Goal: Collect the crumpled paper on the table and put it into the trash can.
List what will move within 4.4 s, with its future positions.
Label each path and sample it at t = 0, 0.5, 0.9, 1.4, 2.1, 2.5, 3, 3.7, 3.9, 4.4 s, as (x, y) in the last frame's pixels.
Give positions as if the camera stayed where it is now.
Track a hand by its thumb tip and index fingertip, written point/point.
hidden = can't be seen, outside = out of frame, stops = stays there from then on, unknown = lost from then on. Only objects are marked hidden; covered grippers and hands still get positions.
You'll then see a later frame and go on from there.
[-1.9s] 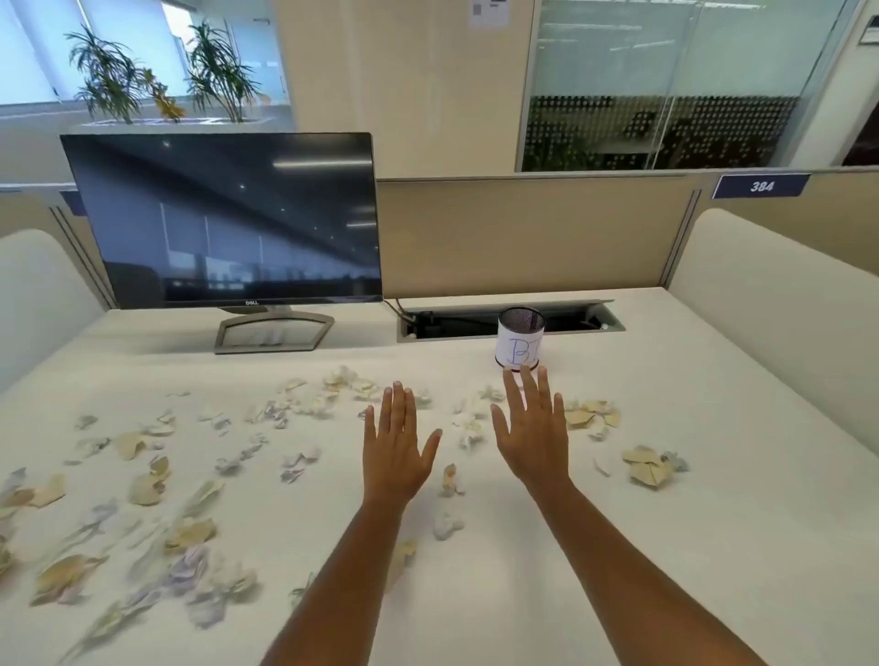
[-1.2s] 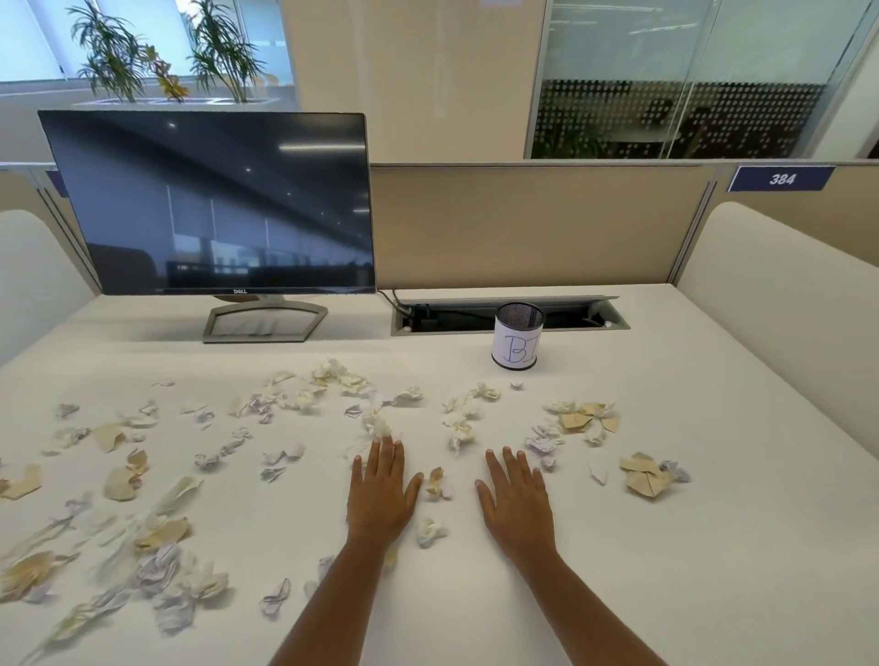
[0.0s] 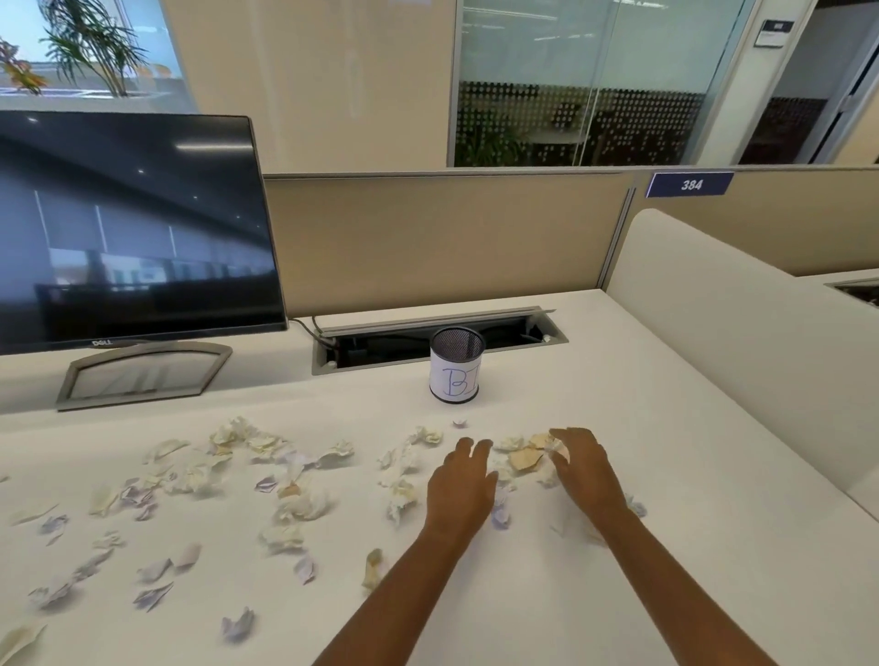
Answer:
tan crumpled paper scraps: (523, 457) (526, 451) (483, 355) (465, 352) hidden hidden hidden hidden hidden hidden
cream paper scrap: (547, 442) (545, 443) (534, 419) (481, 335) hidden hidden hidden hidden hidden hidden
lilac and white crumpled paper: (501, 481) (501, 481) (501, 481) (501, 481) (501, 481) (503, 486) (478, 383) hidden hidden hidden
white and tan crumpled paper: (548, 475) (548, 475) (548, 475) (548, 475) (548, 475) (546, 478) (529, 478) (495, 365) (463, 328) hidden
left hand: (494, 463)/(490, 429) (516, 449)/(516, 438) (463, 352)/(475, 349) (445, 343)/(454, 324) (469, 384)/(472, 371) (500, 510)/(509, 474) (481, 389)/(484, 384) (422, 346)/(431, 327) (433, 397)/(424, 381) (429, 434)/(432, 432)
right hand: (555, 452)/(552, 431) (558, 445)/(545, 439) (553, 421)/(538, 418) (500, 331)/(487, 328) (522, 393)/(512, 385) (534, 487)/(525, 465) (549, 463)/(533, 461) (505, 364)/(494, 361) (480, 322)/(468, 319) (463, 405)/(447, 399)

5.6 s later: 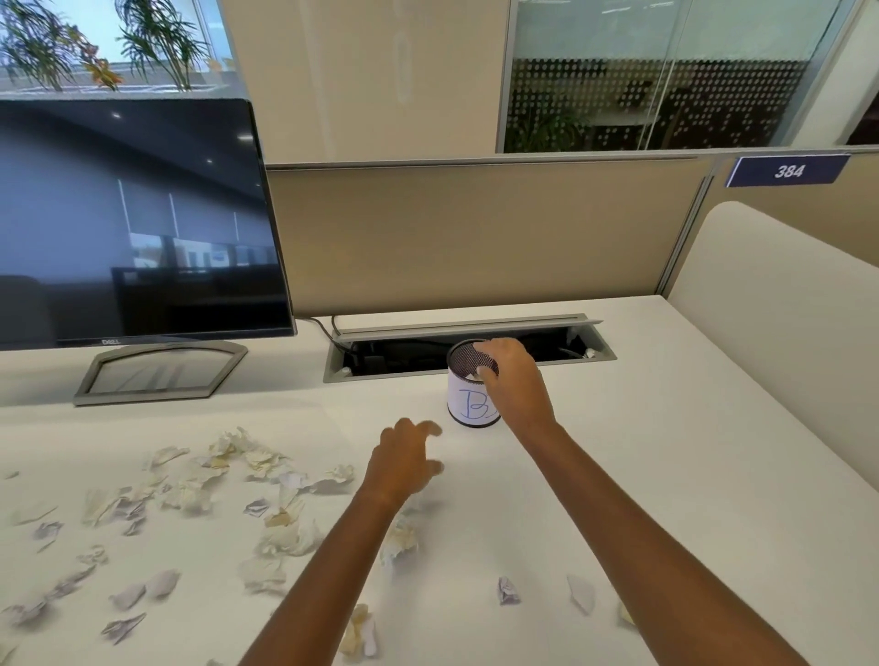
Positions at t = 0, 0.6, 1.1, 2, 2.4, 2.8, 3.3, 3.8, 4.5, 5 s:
cream crumpled paper: (401, 540) (424, 499) (443, 465) hidden hidden hidden hidden hidden hidden hidden
small lilac paper wad: (508, 590) (508, 590) (497, 563) (498, 346) hidden hidden hidden hidden hidden hidden
large tan folded paper: (625, 614) (625, 614) (625, 614) (625, 614) (625, 614) (660, 610) (589, 556) (488, 339) (484, 365) (484, 365)
flat tan paper scrap: hidden hidden hidden hidden hidden hidden hidden (541, 539) (539, 538) (533, 511)
left hand: (441, 458)/(437, 423) (410, 533)/(431, 504) (450, 469)/(448, 456) (449, 362)/(448, 334) (500, 471)/(489, 437) (504, 507)/(491, 465) (477, 515)/(469, 473) (468, 511)/(461, 468) (464, 499)/(457, 458) (463, 496)/(457, 456)
right hand: (487, 364)/(478, 342) (512, 583)/(524, 530) (516, 558)/(493, 555) (505, 342)/(502, 342) (557, 421)/(556, 405) (628, 582)/(647, 533) (591, 544)/(572, 513) (491, 343)/(479, 329) (524, 563)/(521, 528) (530, 522)/(519, 500)

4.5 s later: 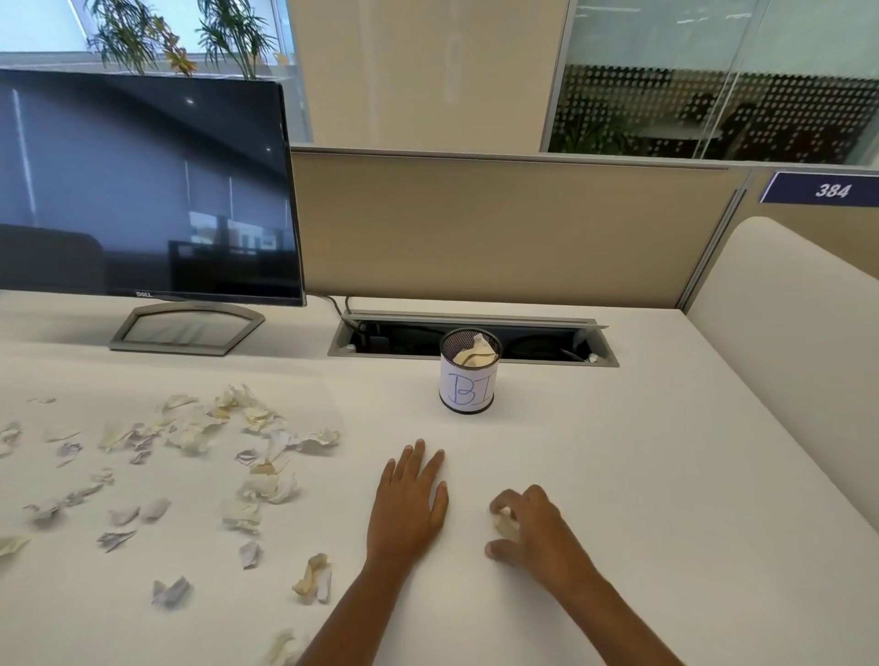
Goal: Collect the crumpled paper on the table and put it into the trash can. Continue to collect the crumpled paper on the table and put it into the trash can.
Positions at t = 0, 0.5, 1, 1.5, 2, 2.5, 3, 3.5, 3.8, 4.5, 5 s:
flat tan paper scrap: (505, 525) (505, 500) (494, 433) (465, 355) hidden hidden hidden hidden hidden hidden hidden
bunch of cream paper scraps: (246, 409) (246, 409) (246, 409) (246, 409) (246, 409) (246, 409) (246, 409) (259, 419) (261, 433) (362, 381) (422, 345)
bunch of white crumpled paper: (313, 441) (313, 441) (313, 441) (313, 441) (313, 441) (313, 441) (280, 448) (319, 450) (285, 483) (454, 339) (469, 354)
left hand: (439, 477)/(438, 438) (437, 475)/(439, 437) (436, 463)/(437, 425) (435, 462)/(437, 425) (451, 509)/(447, 471) (381, 487)/(395, 463) (235, 427)/(239, 377) (270, 422)/(268, 407) (244, 421)/(258, 413) (358, 372)/(362, 365) (420, 338)/(421, 332)
right hand: (484, 544)/(488, 512) (498, 508)/(492, 486) (502, 430)/(489, 426) (450, 358)/(465, 365) (415, 364)/(460, 373) (411, 368)/(411, 375) (276, 451)/(271, 430) (307, 450)/(312, 447) (276, 493)/(282, 471) (473, 344)/(458, 367) (491, 347)/(473, 323)

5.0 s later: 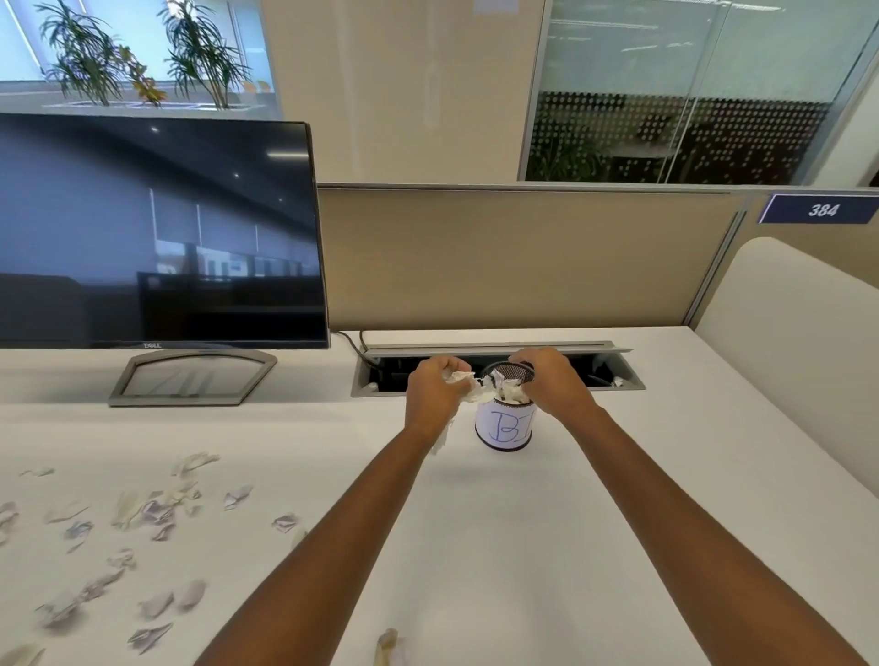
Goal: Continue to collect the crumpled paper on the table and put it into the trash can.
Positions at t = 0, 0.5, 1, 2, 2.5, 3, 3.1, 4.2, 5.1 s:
bunch of cream paper scraps: (470, 386) (522, 383) (501, 380) hidden hidden hidden hidden hidden hidden
ragged white paper piece: hidden hidden (482, 495) (480, 493) (507, 399) (526, 379) (521, 377) (504, 389) hidden
off-white paper wad: hidden (343, 518) (343, 518) (343, 518) (343, 518) (343, 518) (343, 518) (316, 546) (256, 614)
twisted tan and white paper: (390, 647) (390, 647) (390, 647) (390, 647) (390, 647) (390, 647) (390, 647) (390, 647) (350, 659)
left hand: (467, 379)/(466, 372) (524, 358)/(521, 365) (502, 340)/(514, 355) (473, 471)/(476, 455) (502, 412)/(500, 405) (516, 382)/(512, 362) (504, 375)/(505, 365) (342, 529)/(332, 494) (338, 612)/(332, 541)
right hand: (536, 382)/(512, 358) (547, 383)/(529, 352) (516, 389)/(507, 384) (475, 410)/(499, 397) (527, 403)/(514, 391) (542, 389)/(531, 366) (538, 386)/(526, 369) (366, 617)/(382, 562) outside/(357, 651)

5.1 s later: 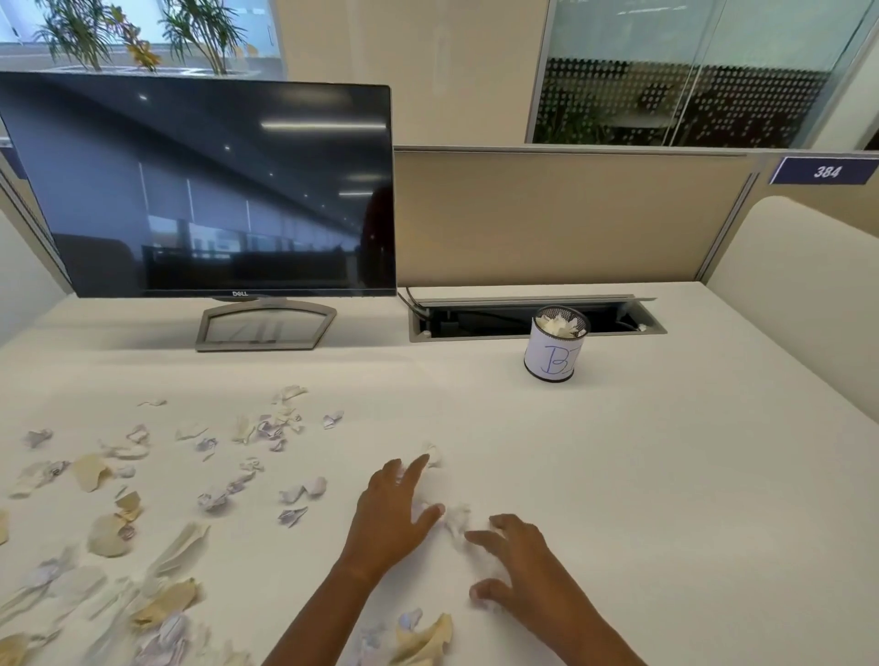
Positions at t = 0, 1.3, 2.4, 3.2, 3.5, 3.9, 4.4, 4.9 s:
off-white paper wad: (430, 457) (514, 336) hidden hidden hidden hidden hidden hidden
twisted tan and white paper: (459, 523) (541, 450) (556, 320) hidden hidden hidden hidden hidden
tan crumpled paper: (424, 641) (424, 641) (424, 641) (424, 641) (424, 641) (424, 641) (424, 641) (375, 665)
lilac crumpled paper: (374, 645) (374, 645) (374, 645) (374, 645) (374, 645) (374, 645) (374, 645) (336, 641)
left hand: (439, 496)/(423, 448) (490, 344)/(495, 352) (531, 312)/(533, 292) (557, 352)/(553, 324) (550, 341)/(557, 309) (499, 422)/(505, 391) (401, 511)/(418, 485) (350, 597)/(338, 545)
right hand: (463, 575)/(460, 521) (542, 435)/(533, 435) (565, 302)/(553, 294) (548, 354)/(548, 336) (576, 340)/(557, 312) (546, 427)/(518, 401) (421, 610)/(427, 548) outside/(342, 613)

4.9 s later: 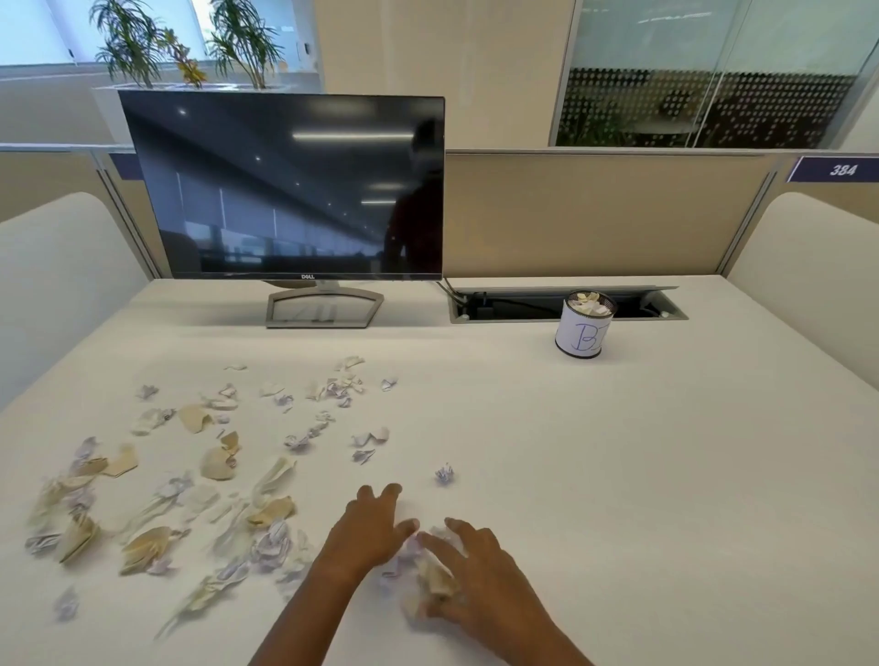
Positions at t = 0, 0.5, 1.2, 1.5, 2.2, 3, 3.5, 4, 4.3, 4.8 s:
tan crumpled paper: (434, 579) (448, 501) (505, 442) (532, 422) (609, 294) hidden hidden hidden hidden (598, 298)
lilac crumpled paper: (402, 556) (415, 513) (450, 453) (462, 431) (566, 313) (598, 276) (596, 295) (582, 307) (583, 296) hidden
left hand: (417, 515)/(402, 480) (432, 514)/(404, 475) (483, 478)/(478, 470) (466, 429)/(465, 440) (540, 286)/(554, 303) (593, 290)/(596, 293) (574, 299)/(580, 280) (567, 313)/(561, 311) (574, 305)/(576, 303) (525, 352)/(519, 336)
right hand: (412, 597)/(413, 525) (468, 493)/(456, 484) (511, 454)/(509, 454) (540, 437)/(538, 435) (639, 296)/(629, 298) (592, 300)/(585, 283) (578, 319)/(572, 312) (575, 327)/(577, 326) (588, 315)/(583, 314) (553, 347)/(536, 336)

